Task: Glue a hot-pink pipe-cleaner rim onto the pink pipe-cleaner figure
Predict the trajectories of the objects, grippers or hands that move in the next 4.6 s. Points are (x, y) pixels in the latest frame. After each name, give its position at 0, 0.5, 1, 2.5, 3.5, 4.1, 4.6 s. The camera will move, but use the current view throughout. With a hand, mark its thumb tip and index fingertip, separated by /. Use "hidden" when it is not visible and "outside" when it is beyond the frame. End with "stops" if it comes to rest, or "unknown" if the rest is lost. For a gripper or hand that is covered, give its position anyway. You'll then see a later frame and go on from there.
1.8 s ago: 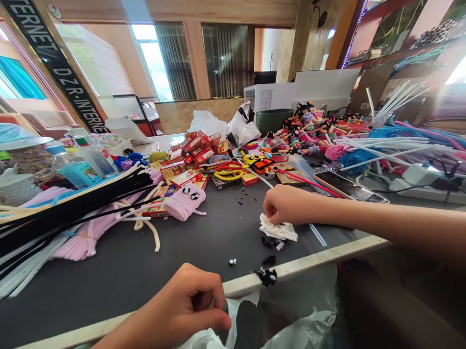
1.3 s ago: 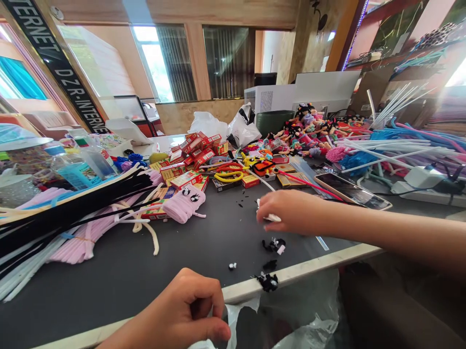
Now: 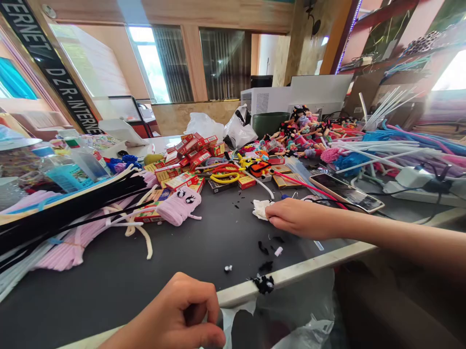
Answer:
crumpled white tissue: (263, 209) (262, 211) (266, 246) stops
large white plastic bag: (271, 326) (272, 328) (265, 333) (253, 340) (245, 348) outside outside
left hand: (232, 343)/(198, 340) (233, 342)/(198, 339) (240, 347)/(199, 341) outside/(205, 348) outside outside outside
right hand: (269, 220)/(275, 230) (267, 224)/(275, 224) (263, 213)/(266, 216) (252, 216)/(257, 229) (288, 308)/(282, 318) (276, 323)/(272, 329) unknown

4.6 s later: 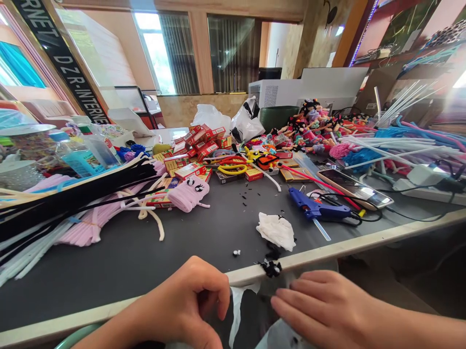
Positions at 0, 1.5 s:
crumpled white tissue: (276, 231) (253, 273)

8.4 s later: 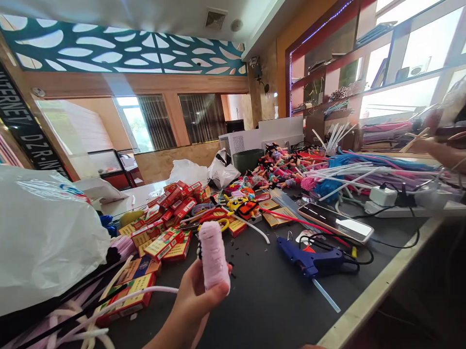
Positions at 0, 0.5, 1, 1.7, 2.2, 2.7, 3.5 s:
pink pipe-cleaner figure: (213, 257) (218, 260) (227, 271) (232, 285) (237, 289) (241, 294) (243, 298)
blue hot glue gun: (309, 260) (301, 258) (304, 266) (280, 256) (277, 258) (285, 256) (288, 263)
left hand: (229, 282)/(222, 260) (229, 287)/(217, 250) (218, 314)/(228, 260) (223, 323)/(233, 273) (231, 328)/(238, 274) (242, 342)/(244, 274) outside/(247, 281)

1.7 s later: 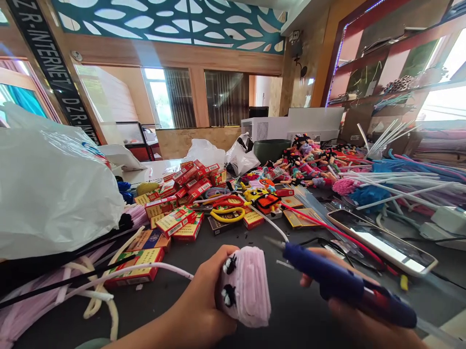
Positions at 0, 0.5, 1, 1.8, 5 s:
pink pipe-cleaner figure: (246, 286) (251, 292) (256, 299) (257, 304) (265, 310)
left hand: (232, 327)/(248, 272) (241, 336)/(255, 275) outside/(260, 276) outside/(264, 284) outside/(264, 287)
right hand: (324, 296)/(305, 282) (341, 320)/(307, 312) (358, 323)/(319, 321) (341, 322)/(314, 328) unknown

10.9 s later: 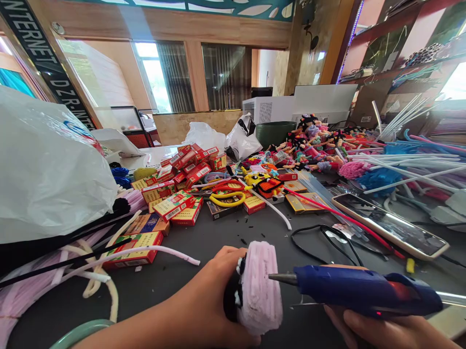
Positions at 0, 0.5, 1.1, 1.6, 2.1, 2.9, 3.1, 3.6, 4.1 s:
blue hot glue gun: hidden hidden (347, 273) (340, 268) (345, 279) (350, 296) (355, 304) (360, 308) (345, 288)

